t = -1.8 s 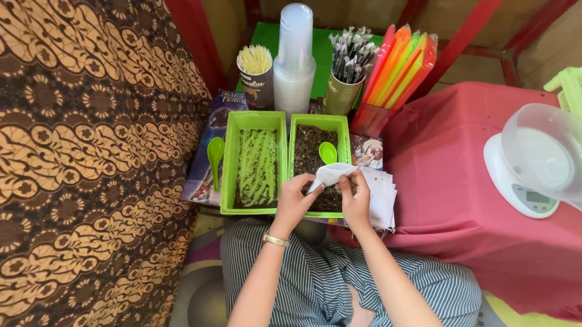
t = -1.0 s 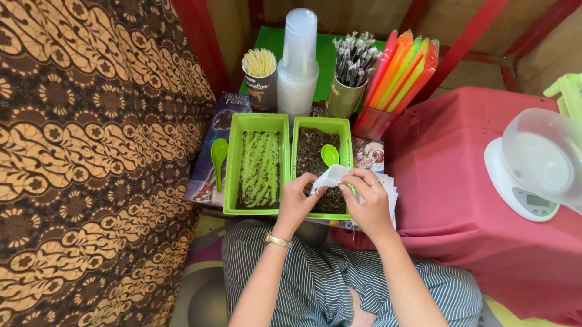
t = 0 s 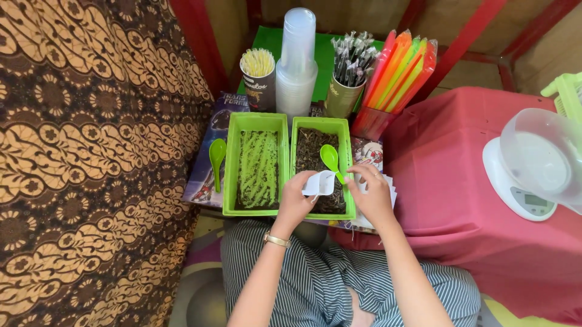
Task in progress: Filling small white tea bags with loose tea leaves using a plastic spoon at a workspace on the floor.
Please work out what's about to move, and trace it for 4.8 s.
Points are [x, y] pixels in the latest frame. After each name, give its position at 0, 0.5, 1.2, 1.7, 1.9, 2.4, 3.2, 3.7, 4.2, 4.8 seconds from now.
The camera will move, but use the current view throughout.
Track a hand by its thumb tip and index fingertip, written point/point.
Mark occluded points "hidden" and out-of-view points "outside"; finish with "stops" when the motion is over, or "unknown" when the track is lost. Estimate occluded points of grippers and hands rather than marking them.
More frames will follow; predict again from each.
green plastic spoon: [332, 162] [336, 163] [338, 160] [338, 176] [340, 178] [346, 177] [346, 177] [338, 171] [343, 177] [352, 164]
left hand: [316, 192]/[320, 175] [314, 184]/[317, 175] stops
right hand: [347, 178]/[348, 172] [353, 176]/[349, 170] [353, 177]/[349, 169] [347, 190]/[346, 182] [356, 188]/[352, 182] [373, 182]/[368, 180] [368, 182]/[364, 178] [354, 181]/[353, 175] [370, 179]/[364, 176] [394, 173]/[388, 170]

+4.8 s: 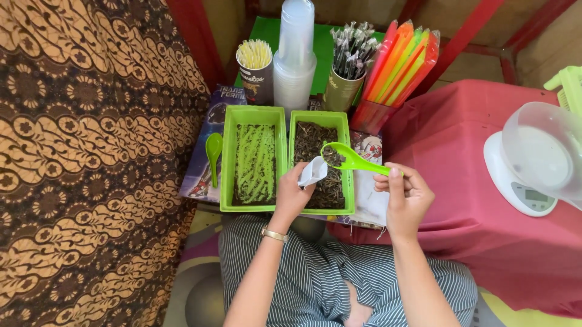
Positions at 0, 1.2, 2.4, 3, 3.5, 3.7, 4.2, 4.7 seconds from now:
white tea bag: [313, 171] [313, 167] [322, 178] [334, 174] [329, 164] [330, 169] [322, 163] [325, 169]
green plastic spoon: [351, 160] [340, 168] [326, 154] stops
left hand: [313, 178]/[315, 170] [309, 172]/[316, 166] [314, 183]/[323, 178] [321, 184]/[323, 174] [323, 189]/[323, 174] [319, 183]/[318, 164] stops
right hand: [394, 169]/[388, 165] [367, 177]/[363, 170] [322, 187]/[329, 171] [329, 186]/[329, 179] [332, 186]/[335, 173] [332, 186]/[334, 171] [326, 183]/[329, 170] [339, 177]/[334, 176]

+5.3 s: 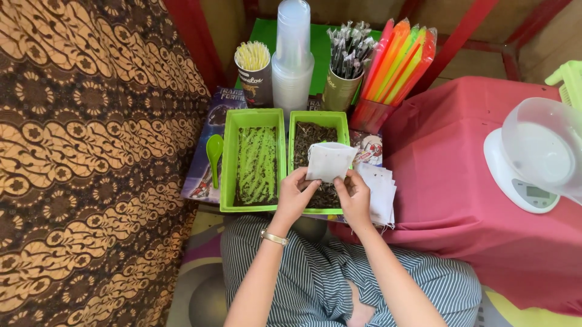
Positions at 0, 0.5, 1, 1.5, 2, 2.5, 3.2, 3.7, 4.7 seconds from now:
white tea bag: [329, 162] [331, 162] [323, 171] [321, 177] [320, 183] [317, 180] [308, 182] [308, 180] [304, 177]
green plastic spoon: [325, 152] [325, 152] [325, 152] [325, 152] [325, 152] [325, 152] [327, 159] [334, 166] [329, 161]
left hand: [320, 182]/[319, 172] [319, 181]/[318, 172] [326, 188]/[320, 172] [328, 186]/[320, 180] [319, 187]/[309, 186] [320, 189]/[320, 163] [313, 183]/[313, 172] stops
right hand: [337, 179]/[335, 174] [333, 180]/[334, 173] [327, 185]/[329, 181] [329, 184]/[326, 176] [337, 189]/[325, 186] [325, 187]/[319, 183] [331, 186]/[332, 174] [344, 170]/[343, 164] [340, 174]/[336, 167]

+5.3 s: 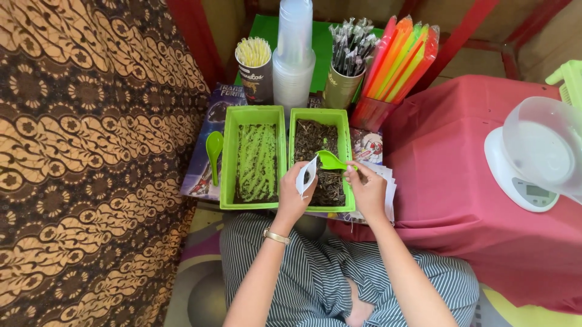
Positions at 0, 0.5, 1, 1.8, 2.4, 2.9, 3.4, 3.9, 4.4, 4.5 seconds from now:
white tea bag: [307, 175] [306, 175] [307, 174] [312, 174] [308, 173] [311, 174] [310, 176] [325, 172] [325, 166] [328, 164]
green plastic spoon: [334, 163] [333, 162] [343, 158] [345, 170] [337, 162] [333, 166] [329, 159] [329, 149] stops
left hand: [314, 174]/[316, 169] [314, 173]/[315, 167] [313, 173]/[314, 168] [315, 183]/[312, 165] [318, 176]/[313, 159] [315, 171]/[319, 176] [313, 173]/[319, 166] [327, 186]/[322, 172] stops
right hand: [351, 169]/[347, 163] [350, 169]/[347, 163] [373, 164]/[368, 160] [365, 182]/[360, 178] [362, 186]/[355, 184] [349, 176]/[346, 170] [327, 182]/[328, 174] [340, 175]/[334, 177] [332, 181]/[331, 178] [332, 180]/[330, 178]

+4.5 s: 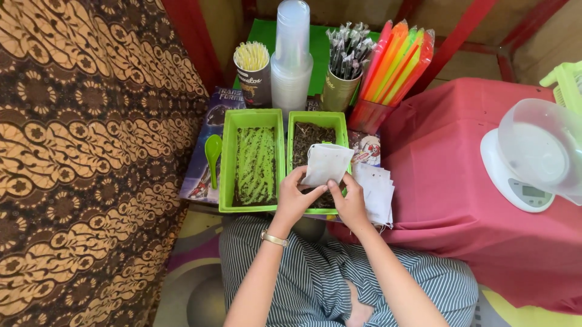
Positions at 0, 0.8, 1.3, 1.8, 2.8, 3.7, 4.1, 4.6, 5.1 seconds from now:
white tea bag: [326, 165] [327, 171] [326, 176] [326, 174] [327, 172] [353, 162] [520, 143] [529, 138] [521, 137]
left hand: [326, 189]/[317, 171] [326, 188]/[320, 176] [324, 188]/[321, 178] [313, 180]/[314, 174] [310, 175]/[312, 177] [343, 166]/[340, 165] [504, 146]/[501, 140] [515, 129]/[509, 116] [513, 126]/[508, 123]
right hand: [330, 181]/[329, 179] [329, 182]/[331, 171] [324, 186]/[326, 179] [337, 178]/[327, 184] [337, 177]/[334, 185] [372, 175]/[373, 167] [553, 171]/[559, 161] [581, 157]/[576, 143] outside

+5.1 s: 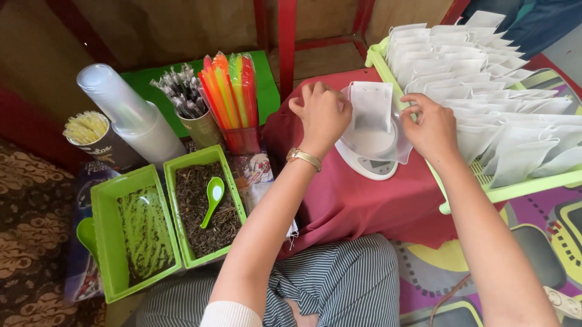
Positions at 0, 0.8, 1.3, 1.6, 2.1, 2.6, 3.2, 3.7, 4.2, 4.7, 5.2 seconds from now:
white tea bag: [370, 107] [401, 82] [480, 130] [471, 141] [464, 151] [457, 163] [457, 163] hidden hidden hidden hidden
white tea bag: hidden hidden hidden hidden hidden hidden [257, 210] [262, 211] [247, 205] [192, 209] [186, 217]
left hand: [346, 107]/[343, 105] [376, 86]/[374, 90] [455, 142]/[451, 146] [436, 151]/[443, 154] [437, 160]/[438, 162] [269, 191]/[271, 190] [257, 233]/[257, 231] [252, 224]/[260, 214] [221, 219]/[219, 210] [200, 221]/[201, 228] [192, 219]/[195, 234]
right hand: [407, 117]/[401, 104] [424, 96]/[433, 61] [509, 143]/[534, 107] [499, 152]/[513, 120] [498, 153]/[510, 126] [305, 199]/[294, 195] [274, 233]/[267, 225] [274, 223]/[272, 223] [255, 200]/[254, 196] [206, 211]/[205, 205] [200, 227]/[201, 216]

